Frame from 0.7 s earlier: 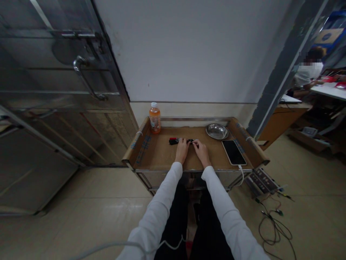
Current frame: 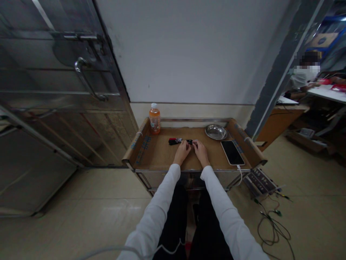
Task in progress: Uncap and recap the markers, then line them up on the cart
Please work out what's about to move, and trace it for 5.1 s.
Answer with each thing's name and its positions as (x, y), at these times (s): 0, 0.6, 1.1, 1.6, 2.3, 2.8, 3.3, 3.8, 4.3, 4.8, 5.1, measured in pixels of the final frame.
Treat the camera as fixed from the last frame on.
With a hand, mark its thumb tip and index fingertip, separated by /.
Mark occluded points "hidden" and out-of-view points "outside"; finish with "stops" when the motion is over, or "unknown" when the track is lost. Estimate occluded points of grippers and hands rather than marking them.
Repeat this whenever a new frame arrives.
black-capped marker: (175, 144) (175, 144) (175, 144) (175, 144) (175, 144) (175, 144) (175, 144) (176, 143) (178, 142) (184, 142) (188, 143)
left hand: (189, 146)/(189, 147) (187, 146)/(189, 145) (190, 145)/(190, 146) (186, 145)/(191, 143) (189, 146)/(192, 145) (188, 147)/(189, 146) (188, 145)/(188, 145) (179, 145)/(177, 141) (178, 144)/(177, 143) (184, 142)/(184, 141) (189, 145)/(190, 143)

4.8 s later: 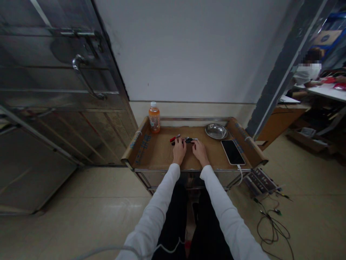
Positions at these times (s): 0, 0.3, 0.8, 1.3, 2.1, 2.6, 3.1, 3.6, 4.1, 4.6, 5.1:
black-capped marker: (184, 141) (188, 142) (189, 147) (191, 142) (186, 141) (187, 141) (190, 142) stops
left hand: (184, 141)/(184, 140) (189, 144)/(190, 142) (186, 141)/(186, 139) (192, 144)/(190, 139) (184, 139)/(183, 137) (183, 139)/(183, 138) (188, 142)/(188, 142) (189, 145)/(189, 144) (187, 144)/(190, 143) (190, 146)/(192, 145) (189, 146)/(191, 145)

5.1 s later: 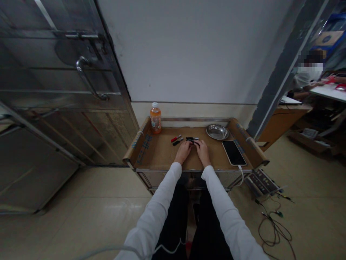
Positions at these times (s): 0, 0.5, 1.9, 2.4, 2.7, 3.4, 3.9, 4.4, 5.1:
black-capped marker: (178, 142) (178, 142) (178, 142) (179, 141) (189, 141) (189, 142) (190, 142) (194, 144) (191, 142)
left hand: (190, 147)/(192, 145) (189, 146)/(191, 144) (188, 145)/(190, 145) (179, 145)/(179, 143) (187, 143)/(188, 142) (188, 141)/(186, 138) (189, 142)/(188, 139) (194, 146)/(196, 141) (186, 141)/(183, 136)

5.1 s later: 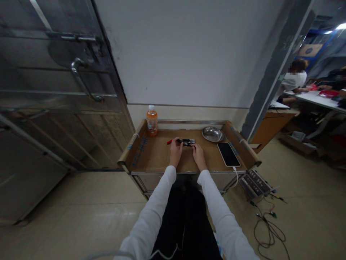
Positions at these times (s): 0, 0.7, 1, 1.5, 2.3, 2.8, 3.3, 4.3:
red-capped marker: (171, 142) (171, 142) (171, 142) (171, 142) (171, 142) (173, 140) (172, 142) (183, 145)
left hand: (182, 143)/(179, 139) (185, 148)/(186, 147) (186, 150)/(188, 149) (187, 150)/(189, 149) (185, 149)/(186, 146) (175, 147)/(175, 140) (171, 147)/(171, 145) (182, 144)/(181, 140)

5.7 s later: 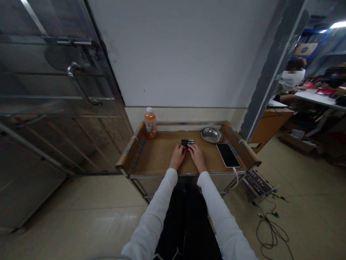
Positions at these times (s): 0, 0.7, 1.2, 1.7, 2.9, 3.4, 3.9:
left hand: (184, 151)/(186, 150) (185, 151)/(185, 151) (180, 147)/(180, 148) (179, 149)/(179, 146) (178, 150)/(178, 147) (185, 154)/(187, 152) (186, 148)/(187, 145)
right hand: (189, 149)/(187, 145) (190, 150)/(189, 151) (195, 147)/(194, 148) (196, 151)/(197, 145) (196, 151)/(196, 147) (193, 152)/(191, 151) (191, 151)/(190, 151)

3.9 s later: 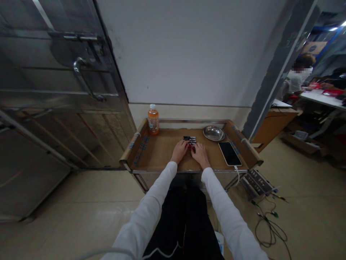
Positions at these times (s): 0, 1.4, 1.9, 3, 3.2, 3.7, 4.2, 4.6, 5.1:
red-capped marker: (190, 145) (190, 145) (189, 145) (174, 143) stops
left hand: (188, 145)/(189, 142) (189, 147)/(190, 144) (190, 147)/(190, 145) (179, 144)/(182, 142) (185, 146)/(188, 145) (186, 147)/(188, 147) stops

